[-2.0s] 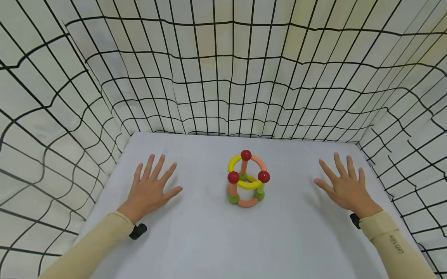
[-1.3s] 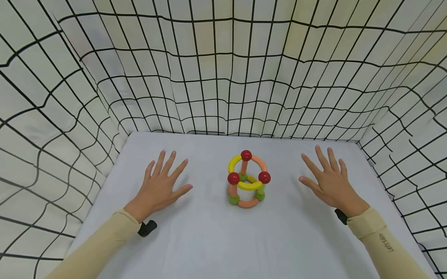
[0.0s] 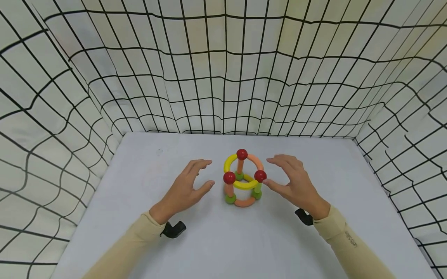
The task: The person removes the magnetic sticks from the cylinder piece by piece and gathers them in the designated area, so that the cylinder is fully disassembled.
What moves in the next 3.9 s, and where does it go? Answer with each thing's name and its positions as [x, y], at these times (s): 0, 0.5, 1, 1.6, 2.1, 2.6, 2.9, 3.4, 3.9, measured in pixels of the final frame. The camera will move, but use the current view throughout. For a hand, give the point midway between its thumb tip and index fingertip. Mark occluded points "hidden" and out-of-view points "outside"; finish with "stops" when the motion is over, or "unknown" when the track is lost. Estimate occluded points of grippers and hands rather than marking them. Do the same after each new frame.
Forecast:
left hand: [205, 173] [213, 174] [218, 177] [224, 181] [226, 181] [228, 183] [230, 185] [232, 185] [220, 164]
right hand: [257, 173] [244, 178] [236, 185] [231, 187] [232, 188] [233, 189] [233, 188] [231, 187] [228, 185]

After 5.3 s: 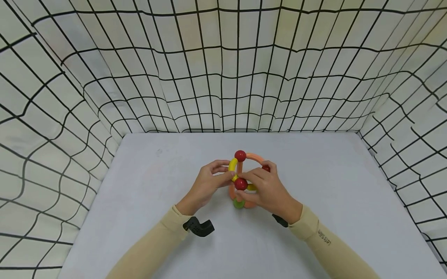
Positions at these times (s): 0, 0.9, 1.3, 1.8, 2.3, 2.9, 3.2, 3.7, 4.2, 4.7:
left hand: [225, 168] [225, 169] [224, 170] [224, 170] [223, 169] [223, 170] [222, 170] [219, 173] [221, 177] [228, 177]
right hand: [229, 186] [230, 186] [229, 188] [229, 188] [229, 187] [229, 188] [229, 187] [238, 180] [262, 176] [256, 189]

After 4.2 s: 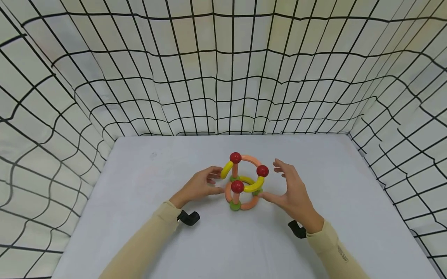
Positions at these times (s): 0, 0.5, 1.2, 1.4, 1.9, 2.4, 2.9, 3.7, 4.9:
yellow curved magnetic stick: [226, 169] [226, 169] [225, 170] [226, 170] [226, 174] [228, 179] [232, 189] [235, 194] [238, 195]
left hand: [216, 179] [223, 179] [226, 185] [226, 186] [226, 189] [226, 190] [225, 193] stops
right hand: [257, 178] [252, 191] [243, 197] [245, 197] [245, 195] [249, 189] [248, 191] [249, 188] [254, 198]

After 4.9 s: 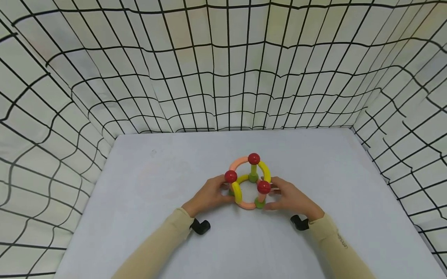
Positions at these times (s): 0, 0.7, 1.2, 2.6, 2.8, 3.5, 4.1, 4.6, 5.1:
yellow curved magnetic stick: [237, 192] [242, 195] [244, 193] [244, 194] [244, 194] [245, 190] [244, 193] [249, 189] [273, 175]
right hand: [253, 194] [249, 192] [248, 189] [258, 191] [248, 198] [236, 193] [236, 193] [242, 187] [265, 173]

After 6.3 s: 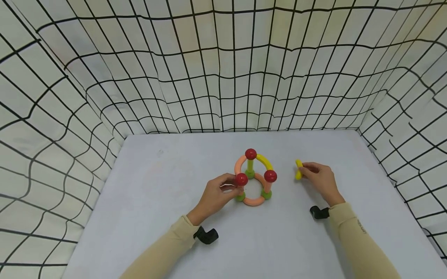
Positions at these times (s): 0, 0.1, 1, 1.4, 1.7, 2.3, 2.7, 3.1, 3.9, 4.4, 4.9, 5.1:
left hand: [234, 185] [234, 185] [234, 186] [234, 186] [234, 185] [234, 185] [235, 187] [232, 187] [227, 172] [231, 169] stops
right hand: [291, 166] [291, 167] [293, 171] [296, 169] [285, 175] [257, 195] [241, 192] [235, 191] stops

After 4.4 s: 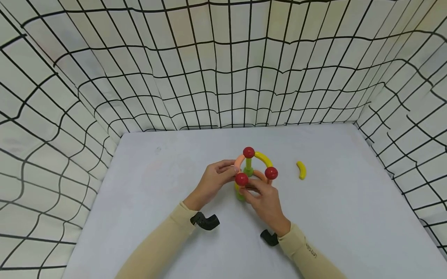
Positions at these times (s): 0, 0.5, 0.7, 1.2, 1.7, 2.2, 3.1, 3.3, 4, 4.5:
left hand: [230, 166] [231, 165] [231, 165] [231, 167] [232, 167] [232, 166] [223, 177] [222, 179] [231, 186] [234, 187]

